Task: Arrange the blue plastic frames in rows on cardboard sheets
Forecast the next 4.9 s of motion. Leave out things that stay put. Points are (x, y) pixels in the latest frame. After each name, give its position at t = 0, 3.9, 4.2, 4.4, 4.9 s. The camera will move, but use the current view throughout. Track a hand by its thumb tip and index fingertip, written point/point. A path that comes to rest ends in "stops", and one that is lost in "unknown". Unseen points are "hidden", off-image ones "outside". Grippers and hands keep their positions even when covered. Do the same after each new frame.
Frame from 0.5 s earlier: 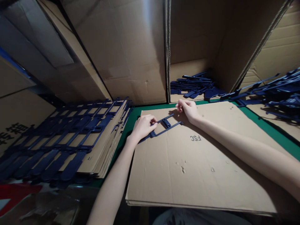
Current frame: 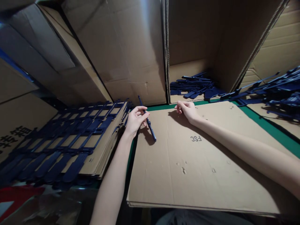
blue plastic frame: (148, 121) (148, 127) stops
blue plastic frame: hidden hidden hidden (232, 94) (240, 85)

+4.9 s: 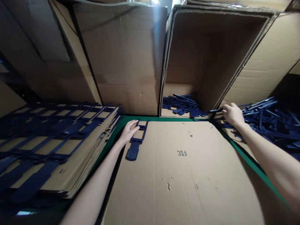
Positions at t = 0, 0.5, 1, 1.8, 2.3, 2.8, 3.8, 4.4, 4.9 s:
blue plastic frame: (218, 112) (180, 123) (152, 157) (158, 156) (169, 159) (167, 159) (167, 158) (167, 158) (168, 164)
right hand: (223, 111)/(221, 109) (182, 126)/(179, 124) (162, 162)/(156, 161) (169, 151)/(162, 155) (168, 153)/(164, 157) (168, 146)/(165, 145) (167, 145)/(165, 145) (167, 145)/(164, 145) (166, 150)/(161, 149)

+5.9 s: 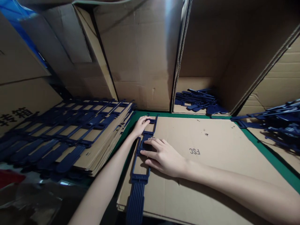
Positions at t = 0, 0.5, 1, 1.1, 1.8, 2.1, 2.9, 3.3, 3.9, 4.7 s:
blue plastic frame: (141, 171) (140, 167) (138, 165) stops
right hand: (146, 163)/(141, 154) (145, 158)/(140, 150) (143, 159)/(139, 150) (145, 151)/(140, 143) (243, 106)/(245, 104) (265, 116)/(264, 108) (259, 111)/(257, 112) (264, 99)/(254, 97) outside outside

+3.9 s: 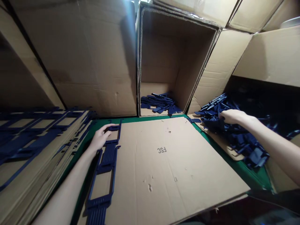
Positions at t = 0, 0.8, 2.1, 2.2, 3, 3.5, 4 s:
blue plastic frame: (220, 122) (216, 105) (148, 146) (146, 143) (139, 139) (134, 140) (132, 139)
right hand: (225, 120)/(220, 120) (221, 106)/(218, 104) (138, 140)/(134, 132) (139, 137)/(137, 128) (139, 140)/(142, 140) (140, 146)/(136, 142) (158, 116)/(157, 117)

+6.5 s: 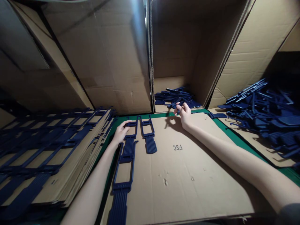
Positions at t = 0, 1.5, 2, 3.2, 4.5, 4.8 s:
blue plastic frame: (179, 109) (171, 153) (169, 154) (172, 144) (164, 176) (153, 179)
right hand: (177, 105)/(177, 105) (164, 149)/(148, 136) (162, 147)/(148, 140) (158, 131)/(161, 134) (158, 160)/(157, 157) (151, 162)/(151, 157)

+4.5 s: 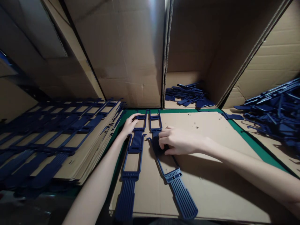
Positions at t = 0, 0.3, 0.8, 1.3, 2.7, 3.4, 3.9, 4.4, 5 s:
blue plastic frame: (170, 170) (158, 171) (153, 173) stops
left hand: (138, 121)/(142, 115) (138, 121)/(142, 115) (139, 121)/(142, 115) (138, 120)/(142, 115) (154, 125)/(157, 117) (158, 133)/(159, 125) stops
right hand: (166, 153)/(165, 151) (159, 155)/(159, 150) (156, 157)/(155, 152) (155, 154)/(153, 148) (159, 156)/(152, 148) (182, 110)/(183, 105) (184, 107)/(185, 106) (187, 104)/(187, 107) (184, 107)/(184, 107)

